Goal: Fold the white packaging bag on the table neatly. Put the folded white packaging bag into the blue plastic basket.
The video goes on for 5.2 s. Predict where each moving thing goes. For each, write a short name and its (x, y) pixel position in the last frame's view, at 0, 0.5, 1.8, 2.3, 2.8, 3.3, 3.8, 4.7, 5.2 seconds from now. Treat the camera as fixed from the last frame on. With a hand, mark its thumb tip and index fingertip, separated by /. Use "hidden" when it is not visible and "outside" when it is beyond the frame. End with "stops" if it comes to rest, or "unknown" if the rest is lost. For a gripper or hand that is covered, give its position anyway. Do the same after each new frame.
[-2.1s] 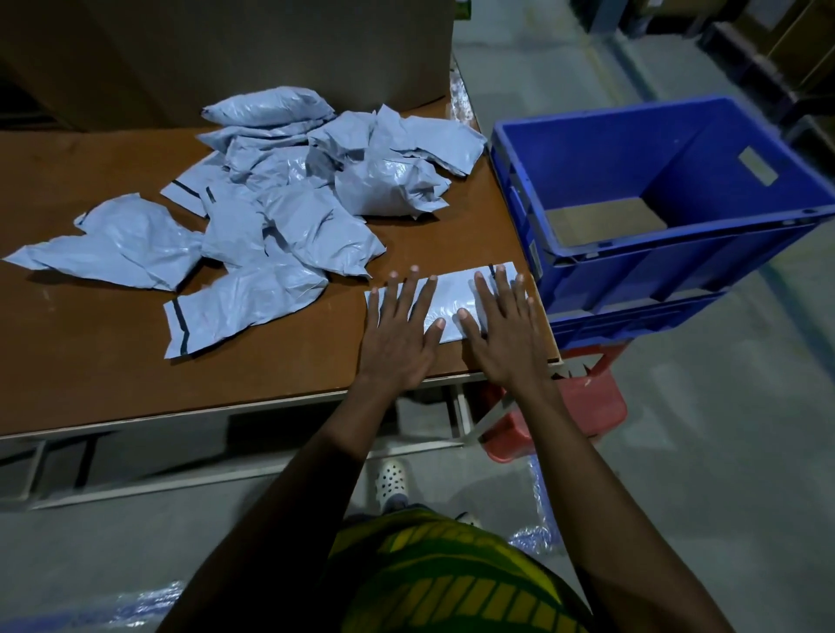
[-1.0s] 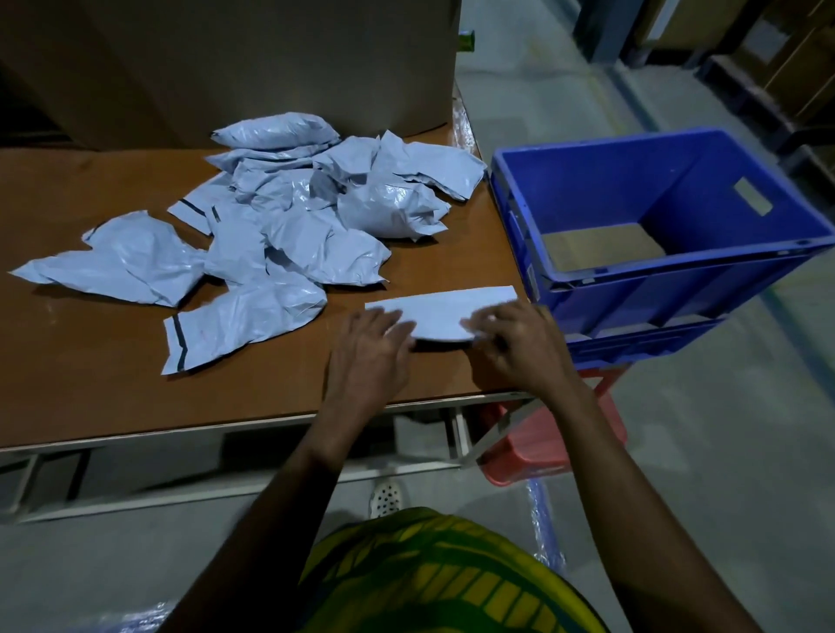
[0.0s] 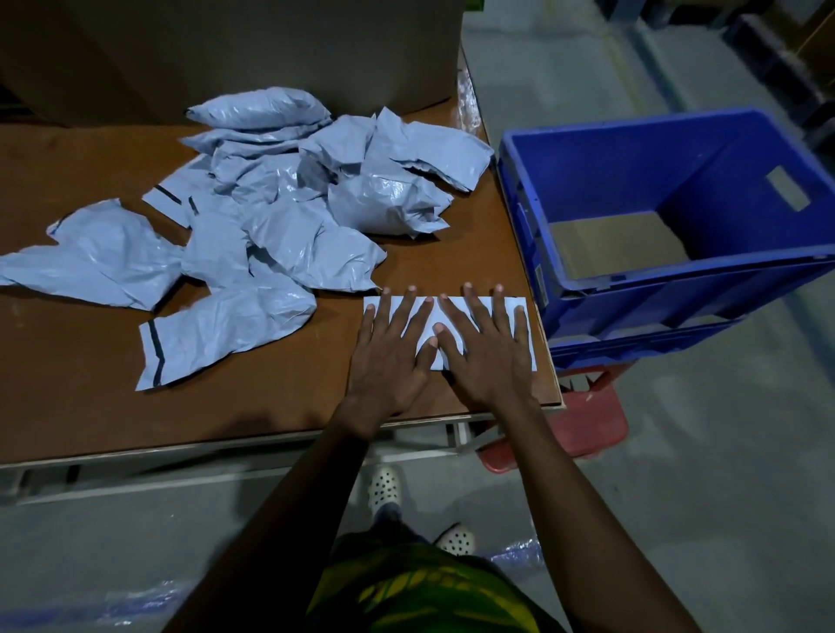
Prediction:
white plastic mailer bag: (447, 333) (443, 334) (447, 336) (447, 336) (438, 289) (593, 166) (580, 218) (540, 247) (543, 246)
left hand: (431, 337)/(425, 299) (391, 340)/(361, 303) (413, 342)/(402, 308) (401, 382)/(395, 360) (358, 260)/(367, 252) (537, 111)/(542, 113) (541, 171)/(547, 178) (521, 221)/(530, 220) (538, 172)/(555, 180)
right hand: (445, 330)/(450, 296) (475, 329)/(488, 295) (470, 335)/(483, 303) (506, 375)/(508, 362) (531, 303)/(533, 282) (660, 211)/(663, 202) (621, 245)/(625, 247) (544, 270)/(550, 263) (548, 234)/(551, 233)

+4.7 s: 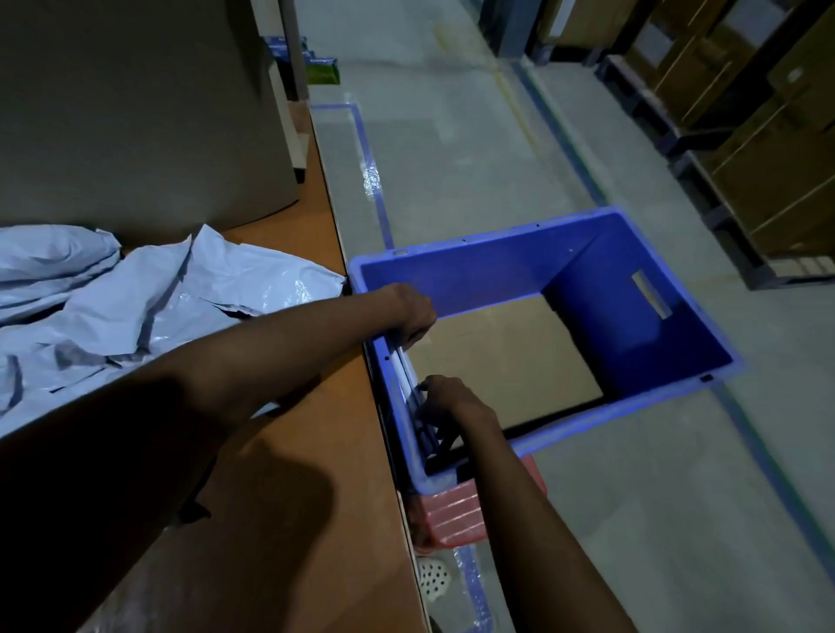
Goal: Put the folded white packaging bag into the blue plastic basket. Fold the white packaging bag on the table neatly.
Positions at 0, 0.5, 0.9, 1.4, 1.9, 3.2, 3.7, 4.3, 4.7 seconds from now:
left hand: (389, 349)/(401, 342) (388, 318)/(414, 316) (87, 470)/(118, 440) outside outside/(24, 618) outside/(68, 587) outside outside/(0, 619) outside/(96, 579)
right hand: (419, 409)/(430, 389) (414, 380)/(421, 369) (228, 448)/(228, 427) outside outside/(79, 612) outside/(142, 560) outside/(58, 600) (133, 631)/(159, 542) (170, 609)/(179, 542)

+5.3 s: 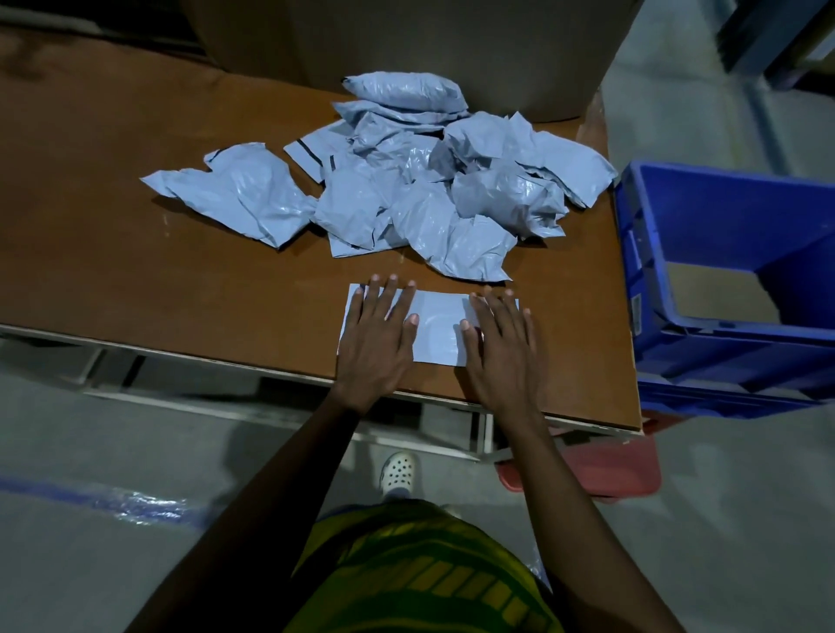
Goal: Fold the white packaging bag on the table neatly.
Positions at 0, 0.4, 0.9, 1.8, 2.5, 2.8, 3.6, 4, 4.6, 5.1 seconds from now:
white plastic mailer bag: (432, 326) (432, 323) (431, 326) (430, 327) (428, 329) (427, 328) (451, 314) (444, 339) (432, 338) (432, 337)
left hand: (411, 315)/(407, 285) (415, 356)/(421, 338) (435, 331)/(437, 321) (424, 336)/(418, 297) (422, 369)/(416, 340) (412, 372)/(405, 346) (388, 316)/(391, 312) (399, 298)/(398, 274) (420, 348)/(414, 309) (418, 341)/(411, 307)
right hand: (472, 322)/(477, 298) (468, 354)/(470, 344) (462, 339)/(463, 334) (447, 336)/(455, 300) (476, 358)/(480, 357) (497, 362)/(492, 356) (522, 317)/(523, 304) (516, 303)/(513, 301) (443, 344)/(452, 310) (442, 340)/(451, 308)

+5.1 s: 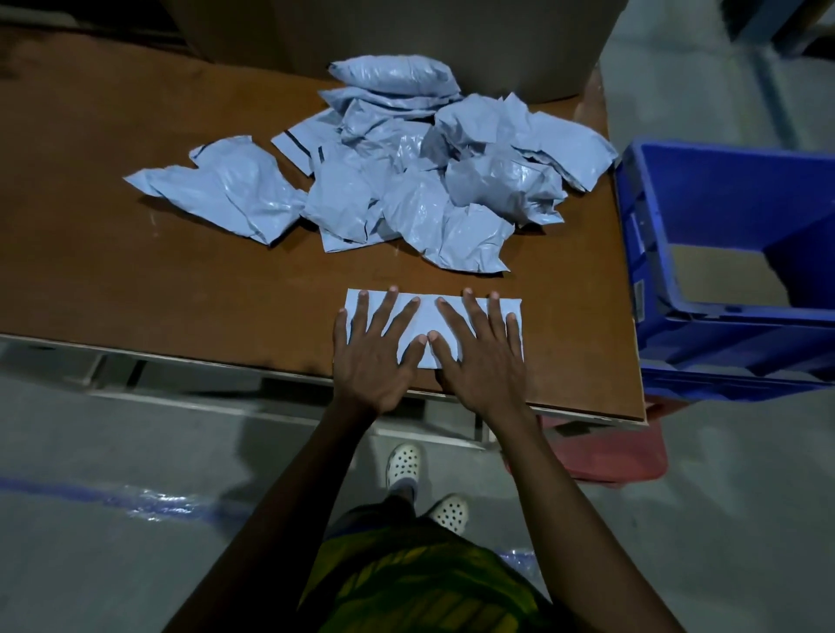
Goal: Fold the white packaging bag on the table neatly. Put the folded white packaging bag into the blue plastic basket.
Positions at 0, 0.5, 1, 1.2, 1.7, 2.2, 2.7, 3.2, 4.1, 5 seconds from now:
white plastic mailer bag: (429, 332) (429, 333) (430, 333) (429, 333) (420, 330) (420, 331) (423, 333) (482, 304) (752, 213) (647, 275)
left hand: (415, 336)/(407, 302) (395, 326)/(385, 289) (417, 331)/(415, 292) (416, 333)/(414, 294) (400, 318)/(398, 283) (395, 326)/(386, 292) (423, 373)/(414, 348) (441, 286)/(442, 276) (711, 168)/(733, 179) (627, 239)/(641, 242)
right hand: (439, 335)/(448, 301) (419, 328)/(426, 300) (447, 326)/(461, 292) (446, 326)/(460, 292) (435, 319)/(448, 287) (426, 326)/(437, 293) (482, 363)/(480, 355) (550, 289)/(546, 287) (805, 239)/(789, 247) (655, 270)/(659, 275)

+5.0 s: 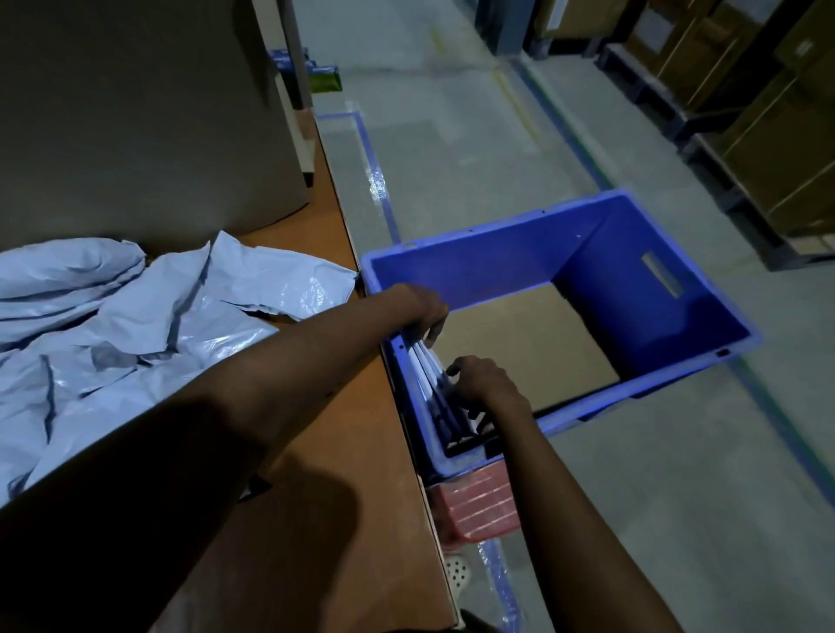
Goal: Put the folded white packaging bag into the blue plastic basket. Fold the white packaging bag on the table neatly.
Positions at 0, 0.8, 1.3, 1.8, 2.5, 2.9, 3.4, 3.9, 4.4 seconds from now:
white plastic mailer bag: (215, 342) (215, 342) (207, 376) (165, 460) (222, 601) (238, 594) (295, 580) (291, 577) (291, 571)
left hand: (406, 347)/(426, 338) (276, 345)/(291, 324) (149, 453)/(128, 402) (95, 554)/outside outside outside outside outside/(260, 586) outside/(276, 565)
right hand: (440, 378)/(452, 371) (404, 370)/(399, 360) (209, 409)/(220, 344) (154, 555)/(188, 478) (271, 594)/(305, 528) (275, 576)/(297, 576) (380, 543)/(399, 522) (289, 611)/(288, 565) (302, 619)/(305, 550)

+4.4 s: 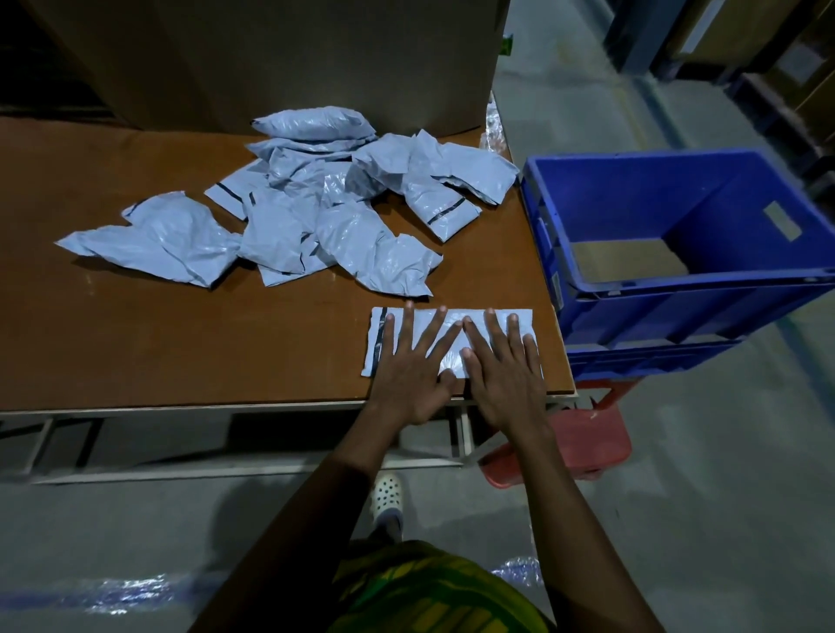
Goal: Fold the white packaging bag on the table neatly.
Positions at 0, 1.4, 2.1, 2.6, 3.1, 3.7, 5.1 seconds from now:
white plastic mailer bag: (451, 343) (451, 340) (454, 340) (456, 292) (440, 330) stops
left hand: (449, 369)/(455, 321) (438, 331)/(441, 298) (437, 331)/(434, 302) (396, 306)/(411, 287) (427, 333)/(425, 299) (425, 339)/(428, 307) (398, 330)/(397, 293)
right hand: (470, 352)/(474, 318) (464, 330)/(475, 302) (465, 337)/(478, 303) (516, 301)/(499, 286) (448, 336)/(452, 308) (449, 341)/(457, 310) (443, 322)/(447, 293)

